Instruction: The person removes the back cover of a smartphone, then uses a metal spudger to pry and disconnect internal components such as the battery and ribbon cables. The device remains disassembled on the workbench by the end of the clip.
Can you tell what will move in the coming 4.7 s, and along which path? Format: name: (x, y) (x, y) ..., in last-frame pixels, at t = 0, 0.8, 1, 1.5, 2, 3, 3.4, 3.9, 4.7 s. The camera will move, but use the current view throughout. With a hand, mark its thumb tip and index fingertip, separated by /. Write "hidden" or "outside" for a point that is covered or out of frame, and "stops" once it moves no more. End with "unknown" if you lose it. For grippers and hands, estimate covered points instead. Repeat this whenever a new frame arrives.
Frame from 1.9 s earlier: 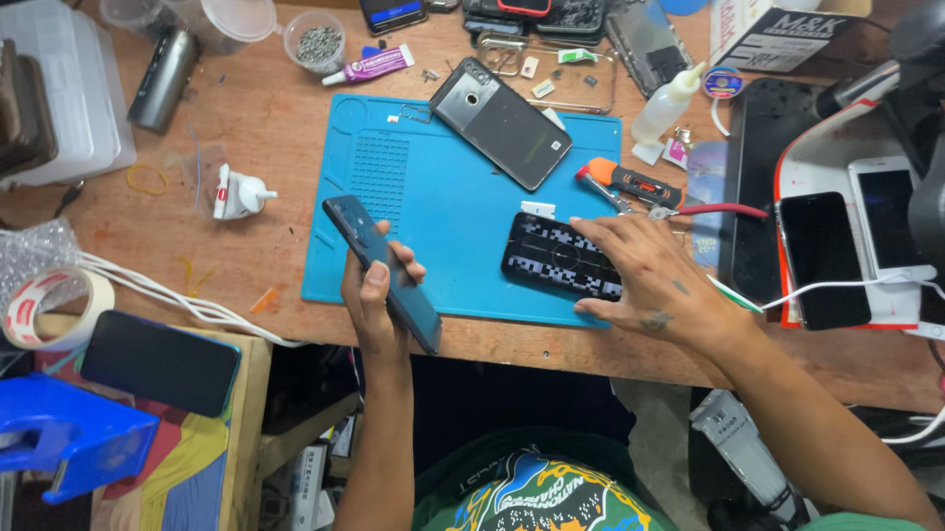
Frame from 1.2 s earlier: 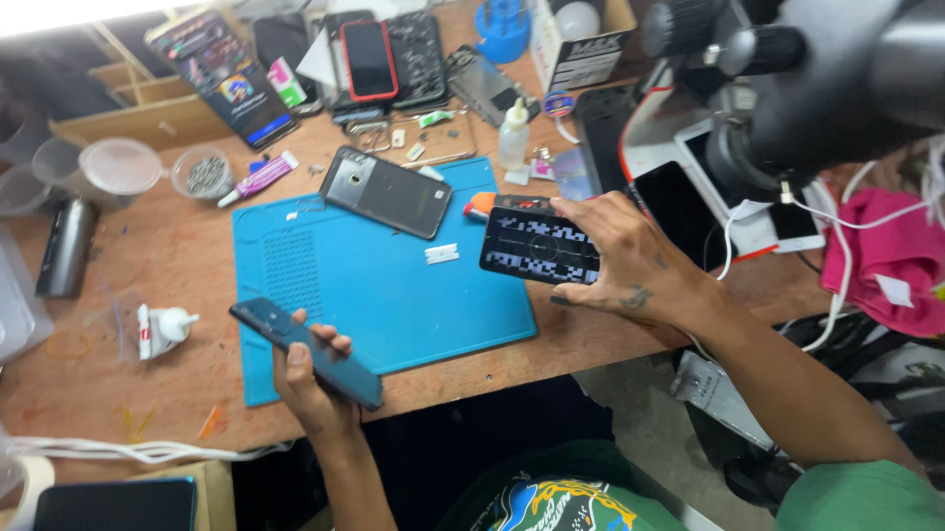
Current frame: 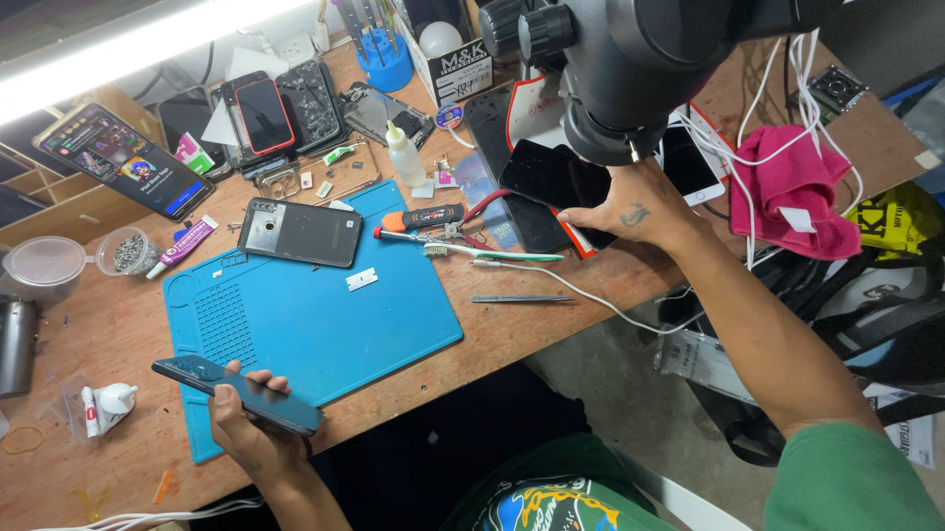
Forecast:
dark gray dual-camera smartphone: (241, 394) (251, 388) (247, 387) (398, 332) (493, 297) (508, 235) (510, 233) (508, 234) (372, 313)
dark gray phone back cover: (241, 391) (251, 385) (247, 384) (394, 332) (489, 297) (505, 235) (507, 233) (506, 234) (371, 313)
white charging cable: hidden (666, 183) (655, 218) (644, 218) (638, 214) (638, 211) (638, 216) (637, 216) (686, 234)
left hand: (218, 389)/(234, 366) (233, 377)/(243, 361) (230, 375)/(242, 360) (419, 325)/(383, 299) (519, 291)/(485, 268) (514, 217)/(497, 198) (517, 212)/(499, 194) (516, 213)/(499, 195) (372, 296)/(354, 276)
right hand: (562, 223)/(577, 139) (632, 222)/(649, 165) (635, 225)/(643, 184) (635, 220)/(639, 201) (633, 213)/(639, 206) (637, 227)/(641, 204) (641, 228)/(638, 212) (635, 232)/(636, 216) (428, 376)/(405, 293)

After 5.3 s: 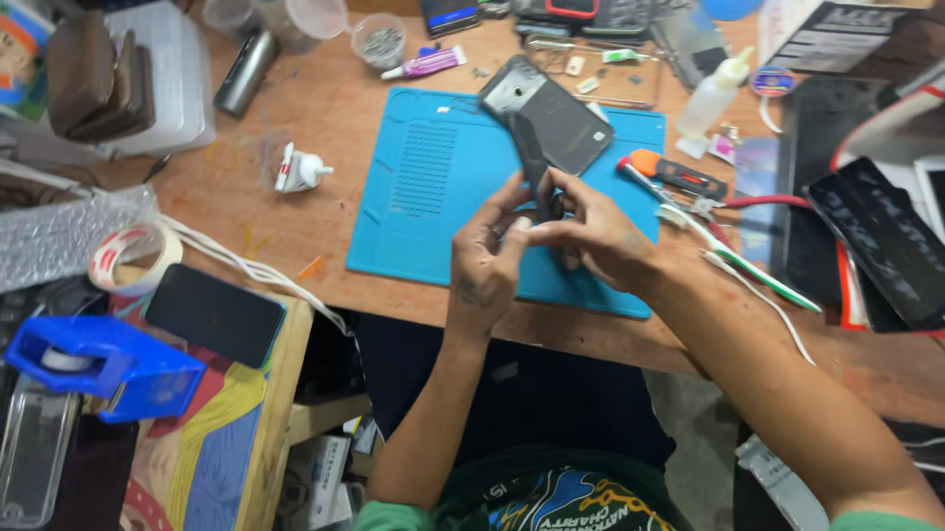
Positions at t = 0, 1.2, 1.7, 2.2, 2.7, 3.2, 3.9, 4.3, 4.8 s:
dark gray dual-camera smartphone: (540, 184) (525, 191) (525, 197) (519, 196) (521, 188) (534, 176) stops
dark gray phone back cover: (537, 184) (525, 191) (525, 197) (519, 196) (521, 188) (534, 176) stops
left hand: (520, 222)/(524, 175) (498, 276)/(490, 230) (506, 272)/(492, 232) (518, 264)/(500, 225) (516, 269)/(498, 229) (507, 269)/(502, 232) (505, 265)/(488, 225) (509, 265)/(488, 223) (517, 269)/(493, 215)
right hand: (533, 232)/(540, 207) (542, 191)/(517, 193) (543, 195)/(517, 199) (546, 198)/(512, 215) (547, 193)/(521, 202) (552, 188)/(527, 187) stops

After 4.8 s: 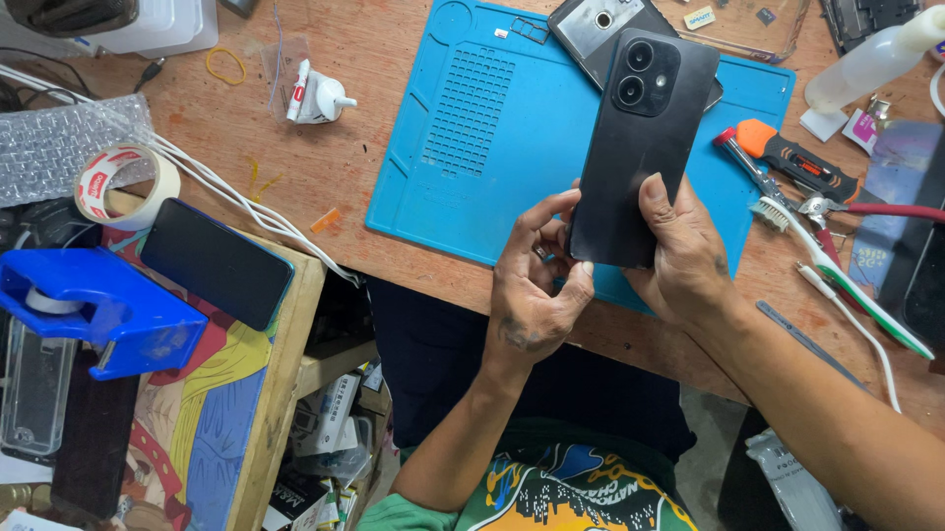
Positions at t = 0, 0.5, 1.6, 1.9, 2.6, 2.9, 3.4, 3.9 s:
dark gray dual-camera smartphone: (642, 149) (642, 150) (686, 164) (694, 159) (684, 154) (685, 154) (685, 145) (662, 139)
dark gray phone back cover: (642, 149) (642, 150) (686, 164) (694, 159) (684, 154) (685, 154) (685, 145) (662, 139)
left hand: (589, 266)/(574, 192) (596, 266)/(579, 186) (557, 239)/(548, 218) (579, 233)/(558, 220) (574, 205)/(564, 207) (568, 209)/(562, 211) (576, 210)/(567, 206) (583, 219)/(581, 221)
right hand: (659, 177)/(618, 161) (660, 177)/(618, 166) (632, 215)/(634, 200) (633, 206)/(637, 197) (626, 202)/(626, 190) (625, 202)/(625, 183) (628, 198)/(629, 178) (652, 184)/(626, 159)

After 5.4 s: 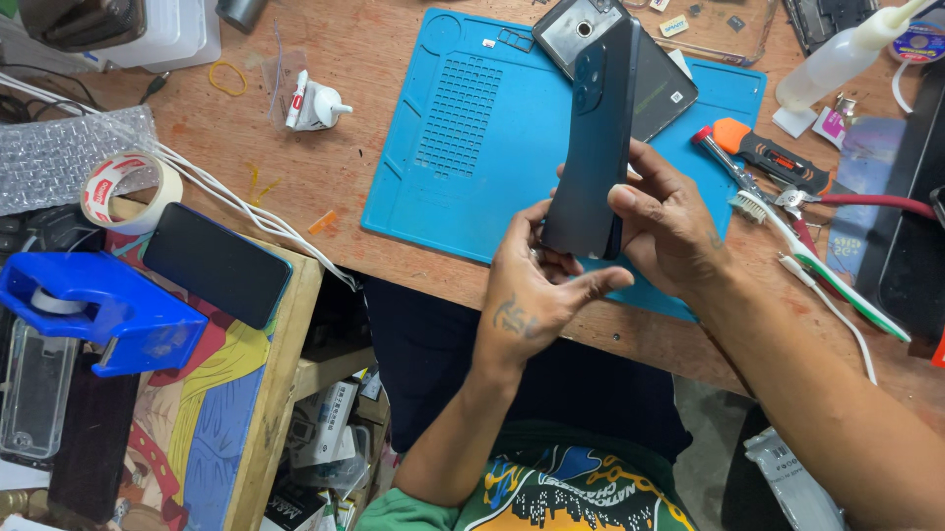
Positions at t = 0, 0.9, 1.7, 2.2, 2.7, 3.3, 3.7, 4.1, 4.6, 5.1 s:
dark gray dual-camera smartphone: (608, 142) (613, 144) (615, 154) (616, 152) (611, 148) (609, 164) (589, 177) (581, 188) (564, 200) (574, 197)
dark gray phone back cover: (594, 142) (600, 143) (602, 151) (604, 149) (605, 147) (594, 157) (576, 173) (565, 184) (545, 185) (554, 184)
left hand: (624, 273)/(575, 207) (603, 238)/(585, 183) (596, 231)/(599, 185) (612, 275)/(593, 194) (571, 244)/(595, 156) (578, 203)/(590, 154) (615, 197)/(554, 84) (579, 169)/(543, 75) (543, 191)/(528, 65) (551, 205)/(538, 69)
right hand: (618, 190)/(597, 146) (635, 181)/(607, 144) (623, 183)/(604, 152) (619, 197)/(608, 145) (603, 211)/(615, 137) (604, 221)/(605, 145) (597, 235)/(584, 154) (593, 237)/(575, 166) (575, 255)/(567, 169) (584, 252)/(575, 166)

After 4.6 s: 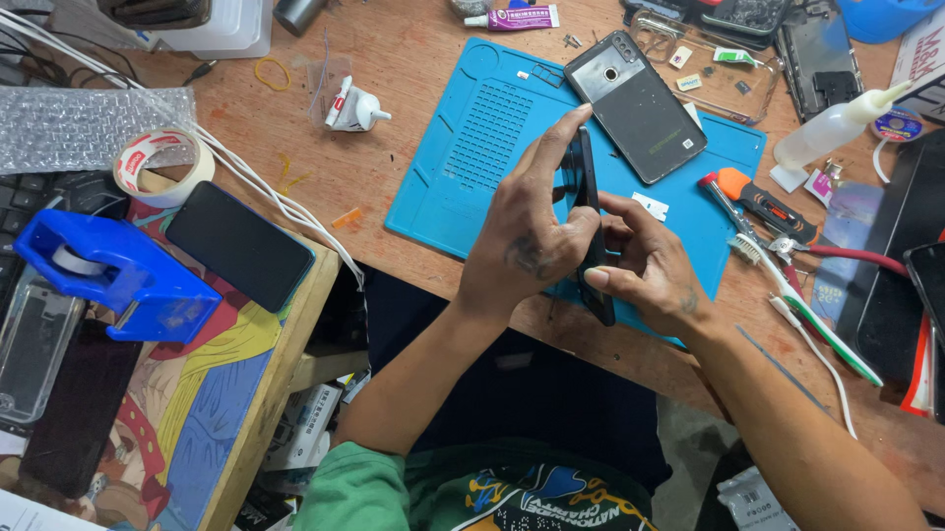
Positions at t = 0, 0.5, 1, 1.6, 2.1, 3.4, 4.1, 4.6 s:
dark gray phone back cover: (574, 209) (581, 210) (585, 228) (576, 220) (574, 217) (575, 241) stops
left hand: (579, 212)/(579, 101) (583, 225)/(586, 106) (618, 204)/(590, 116) (592, 197)/(586, 107) (605, 208)/(592, 123) (623, 180)/(601, 120) (601, 183)/(596, 111) (594, 186)/(596, 106)
right hand: (593, 276)/(587, 200) (600, 275)/(593, 200) (611, 272)/(601, 201) (598, 279)/(595, 194) (601, 276)/(597, 191) (610, 279)/(596, 201) (601, 286)/(594, 195) (599, 285)/(592, 192)

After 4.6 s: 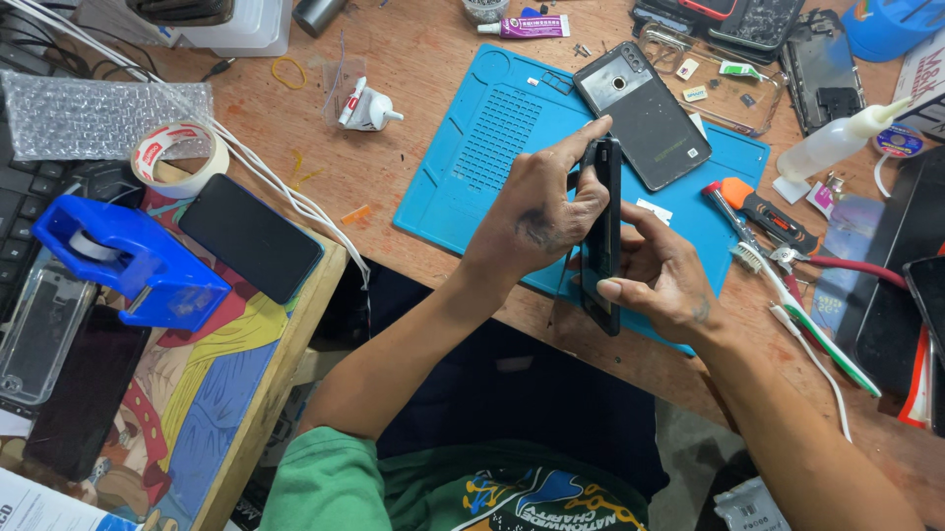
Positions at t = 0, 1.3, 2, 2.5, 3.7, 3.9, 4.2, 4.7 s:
dark gray phone back cover: (580, 243) (577, 244) (558, 251) (561, 251) (557, 252) stops
left hand: (601, 192)/(605, 116) (593, 190)/(591, 135) (591, 188)/(595, 131) (593, 192)/(599, 137) (589, 193)/(594, 136) (583, 192)/(593, 129) (578, 191)/(590, 126) (567, 188)/(583, 122)

